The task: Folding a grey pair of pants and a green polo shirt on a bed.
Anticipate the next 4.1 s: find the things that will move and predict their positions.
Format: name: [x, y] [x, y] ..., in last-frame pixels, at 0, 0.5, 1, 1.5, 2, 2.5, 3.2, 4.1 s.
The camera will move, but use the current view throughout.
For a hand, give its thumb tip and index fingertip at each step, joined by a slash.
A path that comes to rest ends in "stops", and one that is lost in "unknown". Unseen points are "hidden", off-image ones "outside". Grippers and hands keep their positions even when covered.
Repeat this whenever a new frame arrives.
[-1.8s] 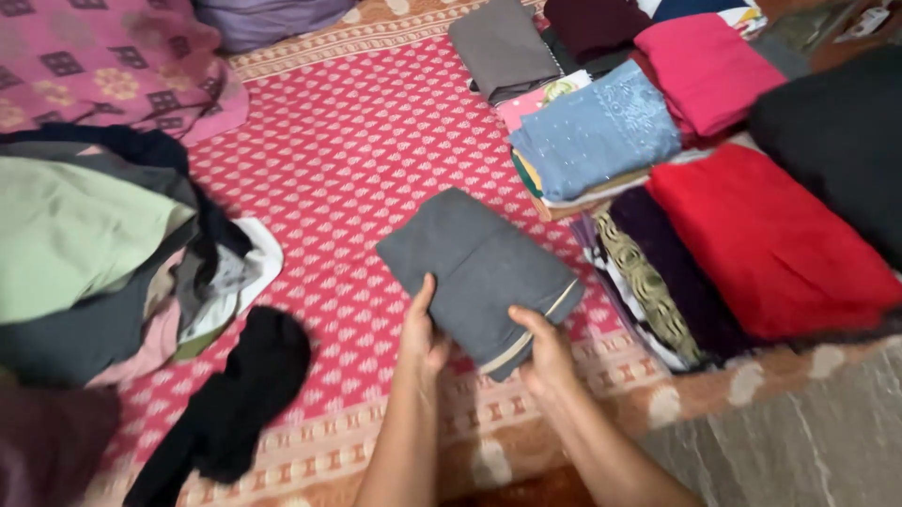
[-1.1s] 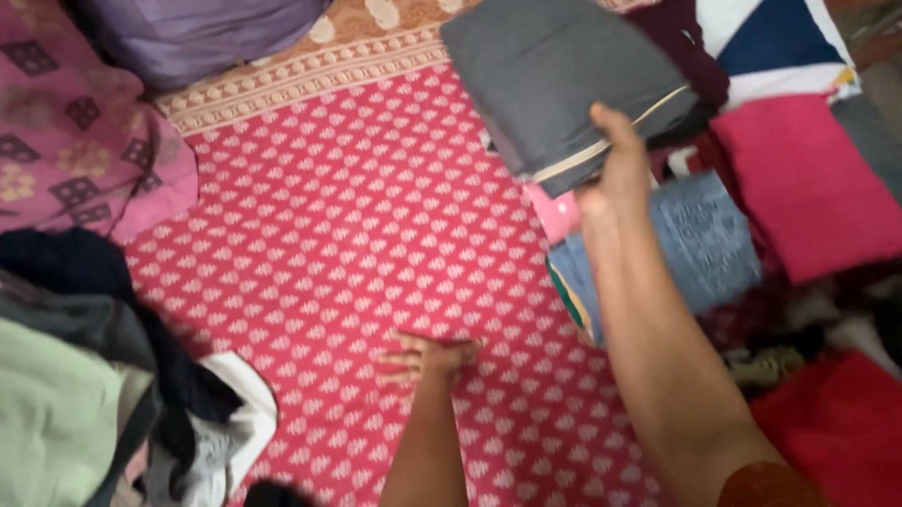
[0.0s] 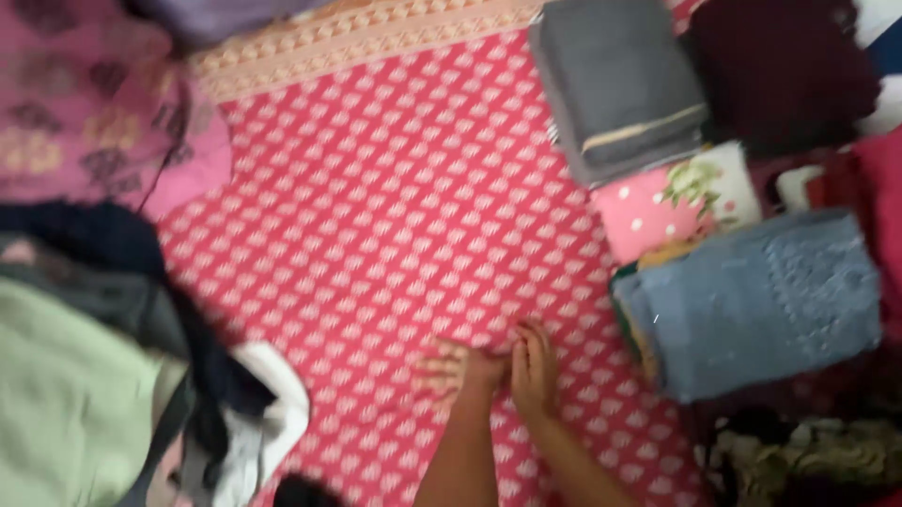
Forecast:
green and white polo shirt: [70, 394] [70, 394] outside outside outside outside hidden outside
left hand: [515, 341]/[427, 340] [181, 373]/[119, 383] outside outside outside outside outside outside
right hand: [517, 339]/[520, 321] [479, 378]/[488, 337] [490, 442]/[494, 392] outside/[446, 495] outside outside outside [537, 463]/[532, 456]

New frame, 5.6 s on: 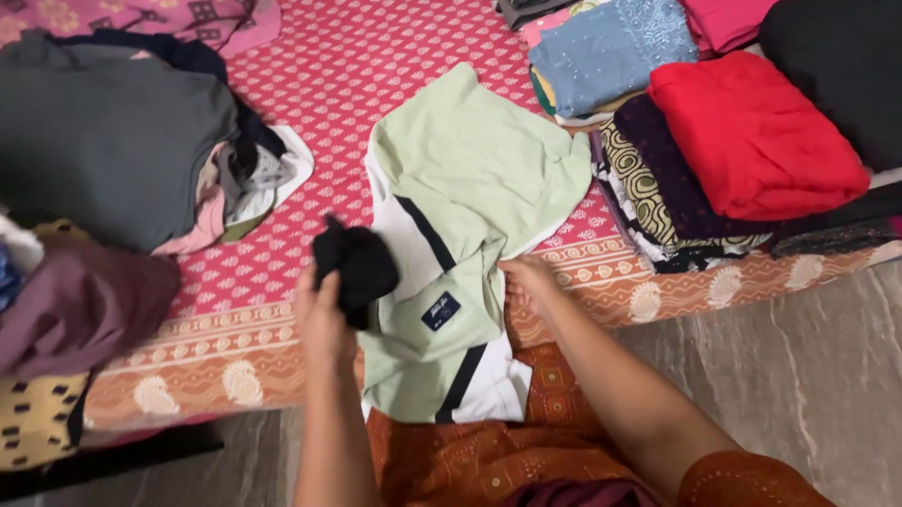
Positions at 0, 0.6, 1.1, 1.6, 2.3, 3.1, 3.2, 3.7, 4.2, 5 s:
black cloth with ties: [354, 268] [451, 357] [432, 419] [436, 475] outside [386, 195] [402, 235] [415, 275] [414, 272] [427, 494]
left hand: [335, 275]/[327, 256] [413, 317]/[410, 295] [407, 330]/[411, 319] [409, 345]/[408, 328] [418, 336]/[410, 314] [149, 184]/[136, 173] [195, 234]/[187, 228] [342, 356]/[330, 343] [297, 351]/[297, 346] [432, 268]/[427, 251]
right hand: [498, 266]/[498, 267] [508, 271]/[508, 257] [481, 311]/[469, 295] [473, 324]/[463, 296] [490, 294]/[496, 279] [757, 8]/outside [736, 68]/[766, 58] [621, 296]/[632, 276] [614, 237]/[617, 226] [466, 250]/[436, 239]

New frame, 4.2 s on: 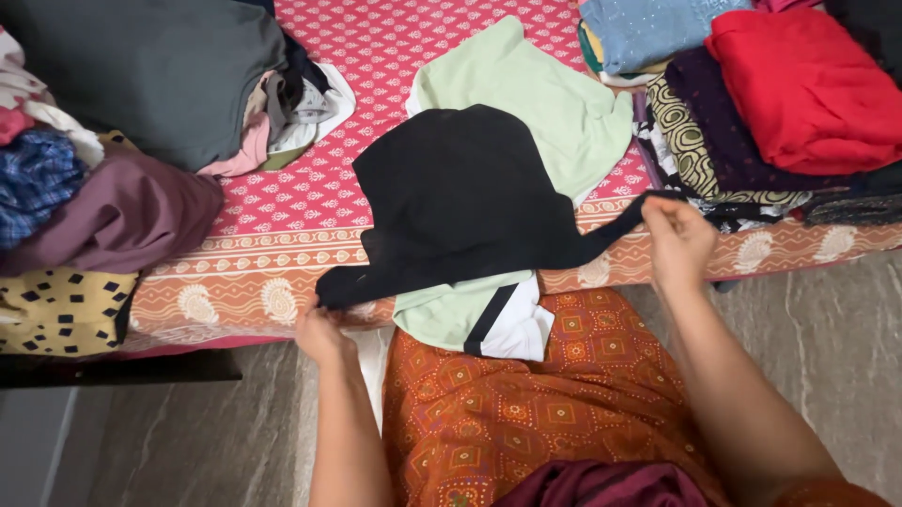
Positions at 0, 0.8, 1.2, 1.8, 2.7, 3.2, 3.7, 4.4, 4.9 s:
black cloth with ties: [462, 197] [484, 227] [501, 202] [462, 149] [456, 129] [508, 166] [497, 104] [428, 192] [494, 206]
left hand: [319, 300]/[319, 295] [472, 207]/[470, 188] [506, 147]/[507, 127] [468, 41]/[445, 23] [286, 25]/[259, 6] [318, 91]/[288, 68] [487, 226]/[441, 165] [433, 217]/[454, 192] [437, 241]/[472, 220]
right hand: [644, 211]/[648, 200] [504, 197]/[478, 181] [497, 192]/[528, 134] [455, 208]/[484, 139] [511, 141]/[511, 114] [554, 148]/[495, 103] [496, 113]/outside [413, 177]/[402, 108] [512, 161]/[510, 80]

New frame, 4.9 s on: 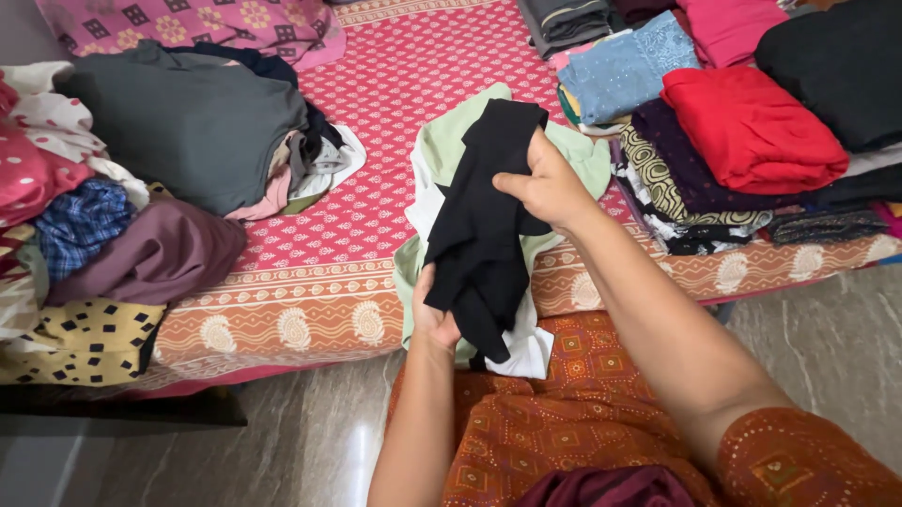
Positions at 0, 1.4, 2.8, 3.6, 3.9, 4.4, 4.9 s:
black cloth with ties: [482, 225] [471, 259] [576, 131] [599, 60] [593, 59] [579, 64] [582, 48]
left hand: [433, 261]/[464, 242] [439, 262]/[459, 244] [511, 140]/[509, 119] [458, 143]/[469, 133] [457, 142]/[468, 132] [457, 142]/[468, 133] [463, 153]/[467, 145]
right hand: [495, 183]/[489, 119] [523, 250]/[489, 246] [586, 128]/[578, 125] [610, 44]/[600, 43] [607, 42]/[594, 57] [585, 55]/[597, 33] [538, 68]/[545, 52]

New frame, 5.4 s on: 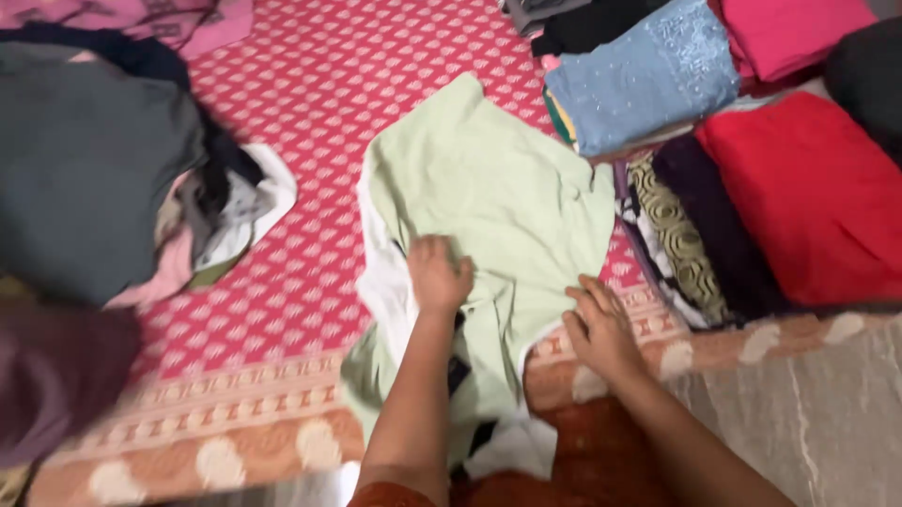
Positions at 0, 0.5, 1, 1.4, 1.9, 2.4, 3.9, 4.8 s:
green and white polo shirt: [486, 246] [486, 246] [471, 270] [432, 269] [421, 264] [414, 271] [300, 145] [407, 289]
left hand: [462, 257]/[436, 238] [376, 321]/[360, 324] [467, 406]/[449, 369] [211, 347]/[216, 347] [368, 411]/[366, 412] [343, 421]/[337, 408] outside [176, 390]/[199, 376]
right hand: [566, 311]/[571, 286] [504, 364]/[527, 345] [495, 357]/[511, 322] [556, 310]/[568, 289] [574, 237]/[570, 236] [581, 193]/[567, 185] outside [647, 254]/[628, 272]

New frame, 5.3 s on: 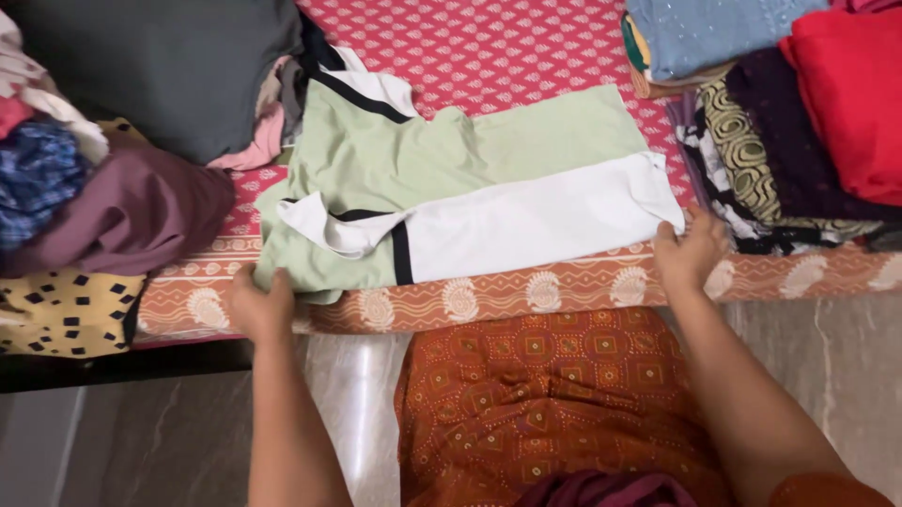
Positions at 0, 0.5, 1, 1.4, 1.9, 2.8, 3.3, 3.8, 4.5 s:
green and white polo shirt: [458, 190] [457, 179] [456, 185] [459, 198] [459, 207] [445, 208] [443, 212] [451, 214] [440, 204]
left hand: [276, 271]/[250, 267] [257, 240]/[253, 245] [217, 257]/[209, 261] [265, 272]/[244, 253] [260, 252]/[259, 207] [252, 284]/[240, 290] [327, 254]/[303, 234] [320, 258]/[299, 236] [327, 255]/[306, 243]
right hand: [666, 221]/[690, 206] [662, 209]/[670, 205] [694, 214]/[703, 208] [664, 227]/[695, 201] [682, 213]/[678, 170] [621, 218]/[650, 190] [445, 214]/[446, 201] [353, 189]/[348, 154] [381, 291]/[362, 278]

